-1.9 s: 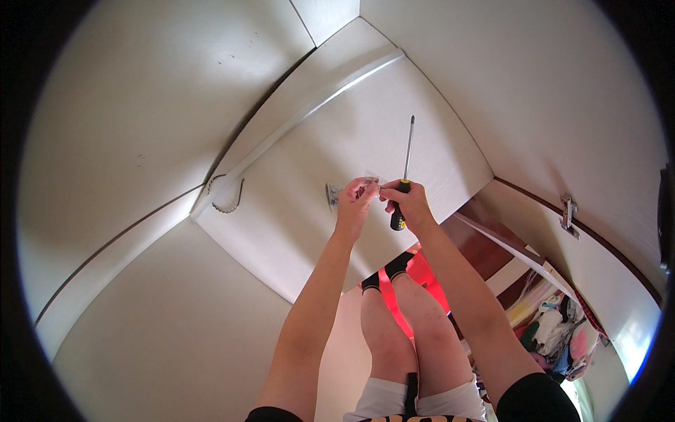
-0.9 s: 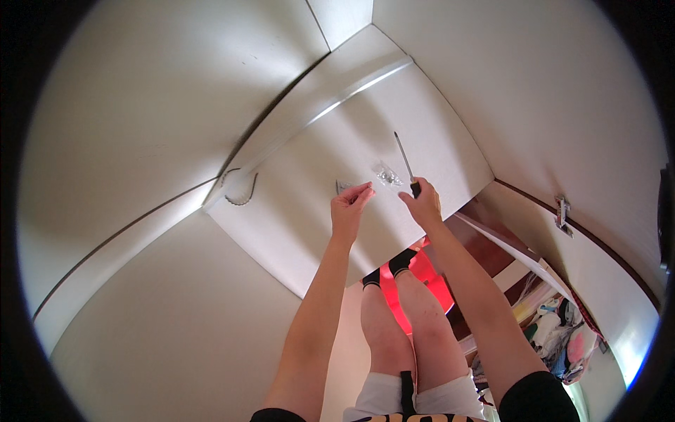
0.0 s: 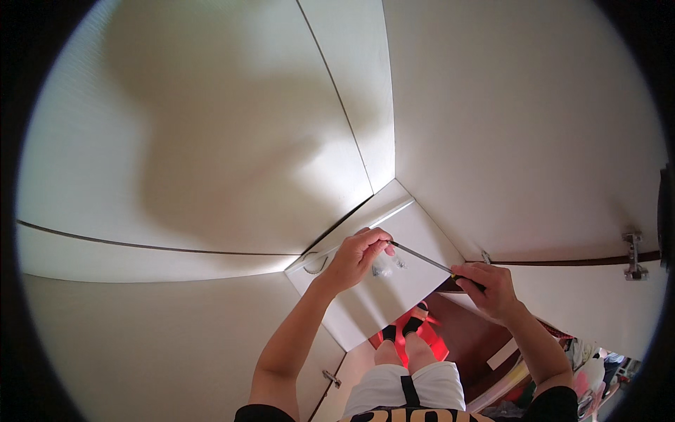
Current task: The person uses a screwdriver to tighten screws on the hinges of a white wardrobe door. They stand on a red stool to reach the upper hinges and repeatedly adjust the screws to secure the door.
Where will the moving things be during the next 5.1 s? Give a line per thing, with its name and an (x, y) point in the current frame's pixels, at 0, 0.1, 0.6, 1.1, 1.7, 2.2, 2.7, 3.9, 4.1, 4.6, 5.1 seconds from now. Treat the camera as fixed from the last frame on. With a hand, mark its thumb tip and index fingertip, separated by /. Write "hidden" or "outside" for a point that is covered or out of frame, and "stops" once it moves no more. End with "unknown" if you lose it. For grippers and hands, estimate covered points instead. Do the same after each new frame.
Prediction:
black and yellow screwdriver: (454, 273) (460, 272) (499, 296) (525, 347) (575, 364) (581, 370) (590, 380) hidden hidden hidden hidden
small metal shelf bracket: hidden hidden hidden (474, 198) (465, 235) (462, 245) (580, 40) hidden hidden hidden hidden
small screw: (389, 242) (391, 239) (426, 242) (524, 250) hidden hidden hidden hidden hidden hidden hidden
left hand: (384, 242)/(388, 243) (386, 240)/(390, 241) (407, 245)/(410, 244) (532, 238)/(545, 209) unknown
right hand: (460, 280)/(456, 269) (467, 280)/(462, 269) (507, 321)/(507, 294) (513, 380)/(531, 344) (545, 397)/(576, 361) (552, 400)/(581, 367) (562, 407)/(586, 378) unknown

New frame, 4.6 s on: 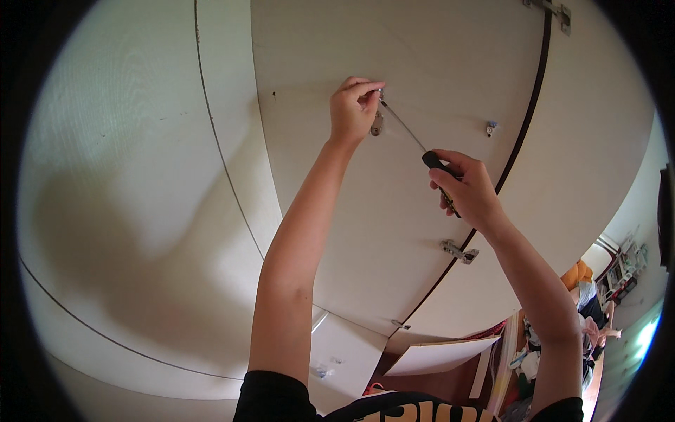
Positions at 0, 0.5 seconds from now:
black and yellow screwdriver: (427, 155) (410, 155)
right hand: (435, 172)/(430, 160) (413, 167)/(406, 161)

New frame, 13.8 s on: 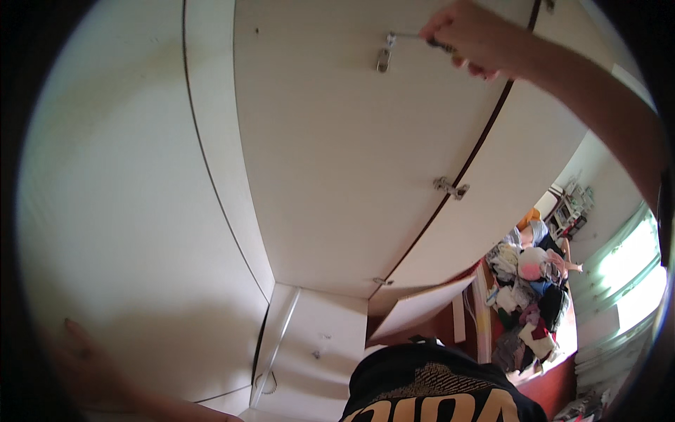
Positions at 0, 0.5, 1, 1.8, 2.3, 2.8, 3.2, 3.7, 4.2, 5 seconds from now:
black and yellow screwdriver: (430, 40) (405, 37) (418, 53) (392, 62) (394, 67) (374, 64) (380, 62) (375, 58) (375, 63) (356, 55)
right hand: (446, 56)/(431, 47) (458, 64)/(435, 49) (419, 65)/(409, 56) (385, 67)/(382, 57) (385, 70)/(375, 66) (401, 71)/(375, 72) (401, 138)/(392, 147) (370, 72)/(336, 81) (358, 40)/(361, 47) (359, 38)/(362, 39)

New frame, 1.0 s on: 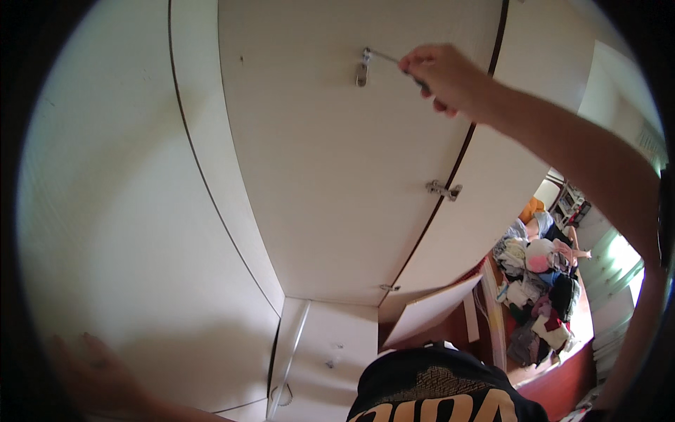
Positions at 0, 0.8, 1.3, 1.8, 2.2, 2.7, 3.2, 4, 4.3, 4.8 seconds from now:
black and yellow screwdriver: (404, 66) (380, 78) (382, 83) (363, 82) (368, 80) (363, 76) (365, 81) (345, 75) (361, 84) (342, 78)
right hand: (406, 78)/(396, 70) (372, 85)/(370, 74) (372, 88)/(365, 83) (390, 85)/(367, 87) (399, 148)/(391, 157) (363, 88)/(331, 100) (349, 57)/(352, 64) (349, 55)/(351, 56) (349, 58)/(355, 63) (350, 62)/(345, 56)

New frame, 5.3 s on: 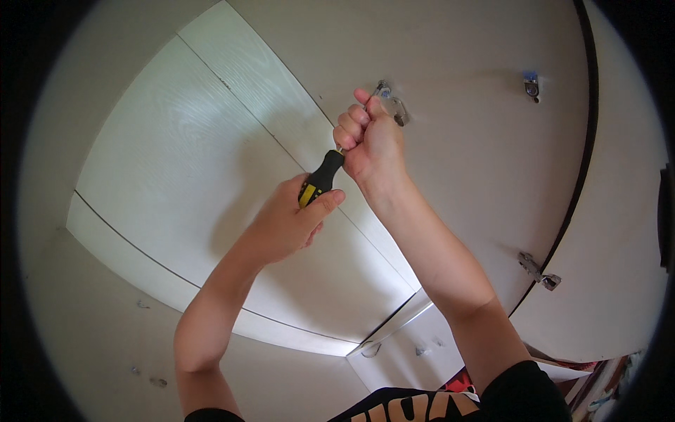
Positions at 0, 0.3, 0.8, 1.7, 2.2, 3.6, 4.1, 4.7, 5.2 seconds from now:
black and yellow screwdriver: (336, 154) (329, 136) (342, 150) (343, 151) (341, 138) (345, 144) (347, 139) (342, 141) (332, 142)
left hand: (341, 191)/(323, 204) (324, 178)/(296, 176) (342, 178)/(339, 194) (341, 164)/(337, 186) (335, 151)/(324, 161) (341, 163)/(343, 183) (341, 176)/(324, 151) (328, 158)/(318, 165) (329, 173)/(307, 156)
right hand: (377, 97)/(359, 95) (378, 91)/(361, 86) (376, 99)/(361, 94) (375, 104)/(357, 102) (377, 93)/(357, 89) (377, 102)/(358, 98) (370, 110)/(347, 112) (362, 110)/(345, 108) (369, 154)/(354, 160)

